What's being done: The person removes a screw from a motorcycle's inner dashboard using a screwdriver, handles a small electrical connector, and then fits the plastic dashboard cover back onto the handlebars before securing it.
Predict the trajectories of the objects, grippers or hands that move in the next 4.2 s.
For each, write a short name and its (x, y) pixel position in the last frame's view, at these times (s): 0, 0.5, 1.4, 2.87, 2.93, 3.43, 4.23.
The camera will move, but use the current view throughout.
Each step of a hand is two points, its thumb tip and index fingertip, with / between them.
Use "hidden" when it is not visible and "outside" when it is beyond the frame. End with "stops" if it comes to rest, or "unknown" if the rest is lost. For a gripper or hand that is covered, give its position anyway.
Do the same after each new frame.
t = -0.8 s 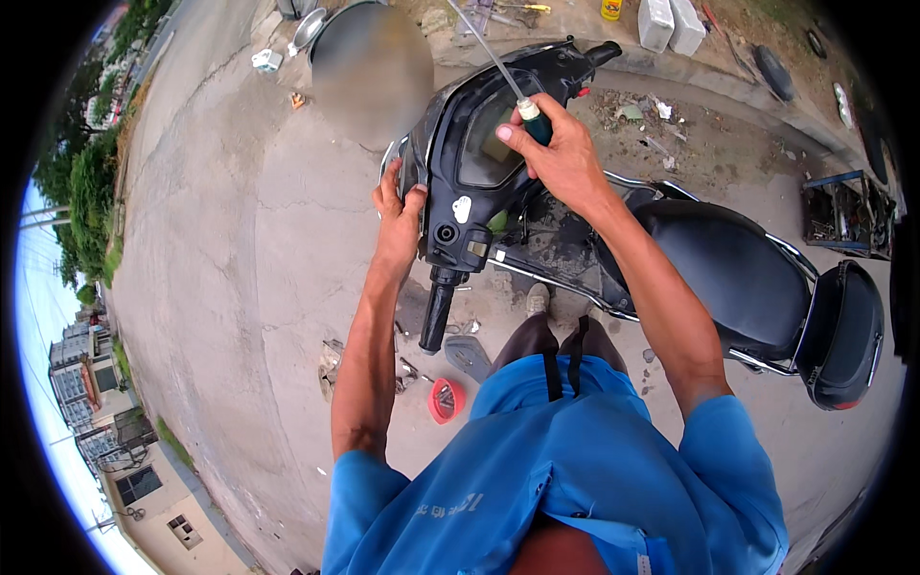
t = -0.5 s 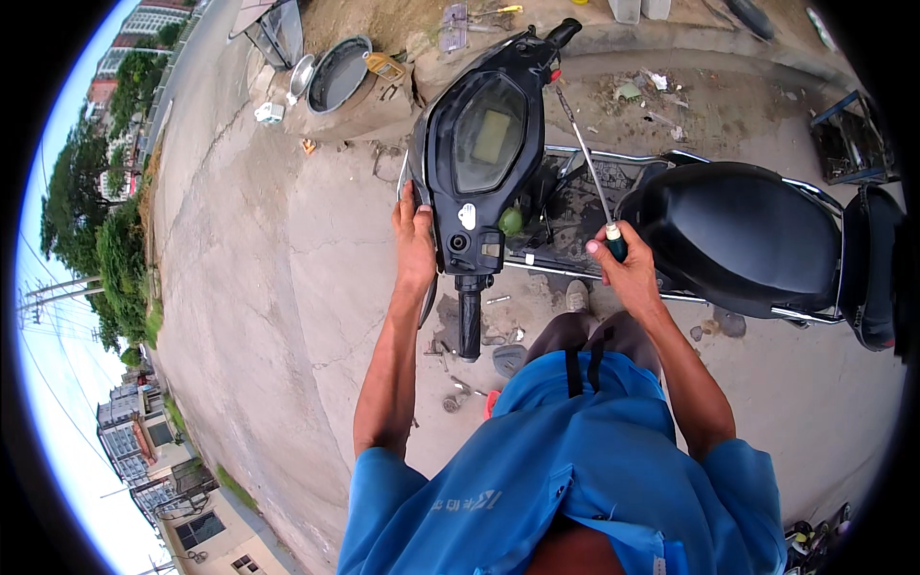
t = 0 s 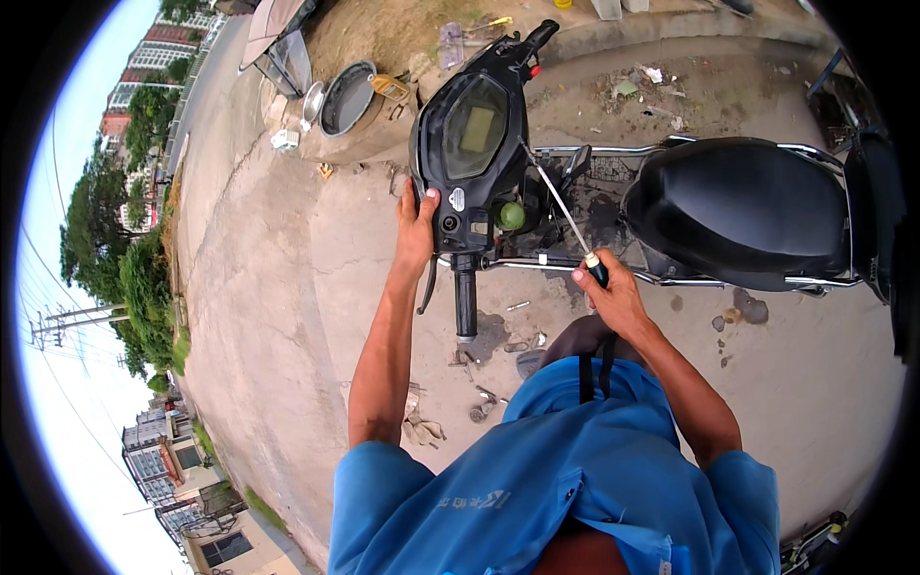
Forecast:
long screwdriver with green and white handle: (572, 226) (529, 229) (510, 164) (514, 156) (511, 159) (505, 157) (511, 162)
left hand: (432, 189)/(409, 180) (437, 182)/(418, 173) (476, 179)/(442, 163) (464, 182)/(446, 160) (465, 182)/(446, 158) (469, 185)/(448, 159) (483, 177)/(446, 166)
right hand: (575, 272)/(585, 273) (535, 284)/(552, 282) (503, 218)/(529, 218) (508, 211)/(531, 207) (509, 212)/(532, 208) (509, 209)/(532, 202) (502, 217)/(528, 211)

